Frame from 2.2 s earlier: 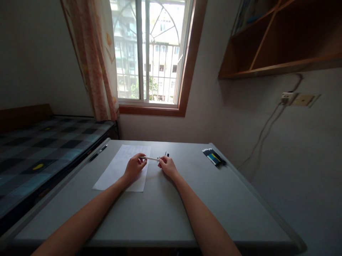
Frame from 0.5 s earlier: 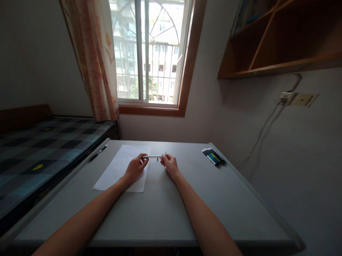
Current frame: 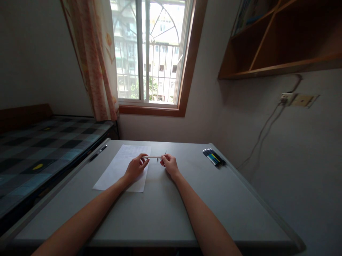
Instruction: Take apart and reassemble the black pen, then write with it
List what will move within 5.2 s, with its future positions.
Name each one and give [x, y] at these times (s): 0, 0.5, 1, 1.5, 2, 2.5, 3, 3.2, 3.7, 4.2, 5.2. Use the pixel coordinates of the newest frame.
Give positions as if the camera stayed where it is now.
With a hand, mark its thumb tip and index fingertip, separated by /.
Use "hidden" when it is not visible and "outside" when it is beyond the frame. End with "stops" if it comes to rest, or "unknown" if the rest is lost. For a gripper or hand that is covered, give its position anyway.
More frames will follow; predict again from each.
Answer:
left hand: [148, 161]/[148, 158] [147, 162]/[148, 163] [148, 160]/[147, 158] [148, 160]/[146, 162] [150, 161]/[149, 164] [150, 163]/[150, 162] [149, 163]/[150, 161] [149, 163]/[149, 161] [148, 163]/[147, 164] stops
right hand: [162, 155]/[162, 159] [160, 157]/[160, 158] [161, 156]/[161, 159] [180, 151]/[179, 149] [166, 153]/[164, 155] [168, 152]/[167, 155] [169, 152]/[166, 153] [169, 153]/[166, 153] [168, 155]/[166, 153] stops

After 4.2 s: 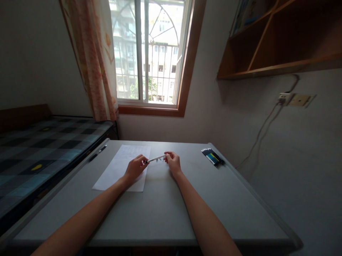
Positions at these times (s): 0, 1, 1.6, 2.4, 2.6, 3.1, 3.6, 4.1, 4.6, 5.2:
white pen barrel with black grip: [156, 159] [157, 157] [163, 146] [175, 150] [174, 151] [175, 153] [174, 154] stops
right hand: [167, 154]/[165, 154] [165, 153]/[164, 153] [171, 150]/[172, 152] [178, 151]/[179, 150] [177, 151]/[178, 151] [178, 154]/[178, 153] [178, 157]/[178, 156] [179, 160]/[179, 161] [178, 160]/[179, 160] [161, 164]/[163, 169]

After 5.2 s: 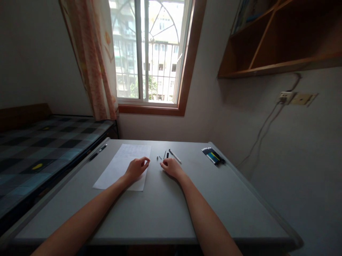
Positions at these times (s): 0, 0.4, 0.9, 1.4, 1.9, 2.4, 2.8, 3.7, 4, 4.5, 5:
white pen barrel with black grip: [175, 156] [175, 156] [175, 156] [175, 156] [175, 156] [175, 156] [175, 156] [175, 156] [175, 156] [175, 156] [176, 149]
right hand: [162, 163]/[164, 168] [159, 165]/[161, 169] [159, 165]/[161, 169] [159, 165]/[162, 169] [164, 159]/[166, 164] [188, 155]/[186, 154] [185, 155]/[184, 155] [180, 159]/[181, 159] [179, 160]/[181, 160] [180, 160]/[181, 161] [180, 153]/[180, 154]

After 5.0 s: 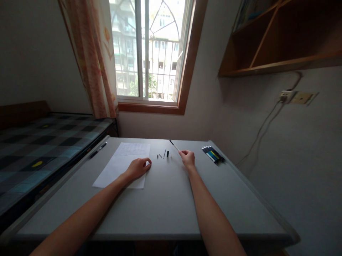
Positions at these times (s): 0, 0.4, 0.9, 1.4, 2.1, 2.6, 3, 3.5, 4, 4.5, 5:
white pen barrel with black grip: [176, 147] [158, 150] [151, 155] [150, 156] [151, 156] [151, 155] stops
left hand: [150, 165]/[151, 165] [147, 157]/[146, 149] [148, 157]/[142, 157] [149, 158]/[141, 160] [149, 157]/[141, 160] [149, 157]/[141, 160] [148, 156]/[141, 160] [148, 156]/[141, 160] [148, 156]/[142, 160] [147, 156]/[141, 160] [146, 155]/[139, 159]
right hand: [180, 151]/[180, 153] [166, 153]/[166, 154] [161, 157]/[161, 158] [160, 157]/[160, 158] [159, 157]/[160, 158] [163, 153]/[160, 155] [176, 154]/[171, 152] [175, 157]/[169, 157] [174, 155]/[171, 154] [164, 153]/[163, 149] [163, 152]/[162, 150]

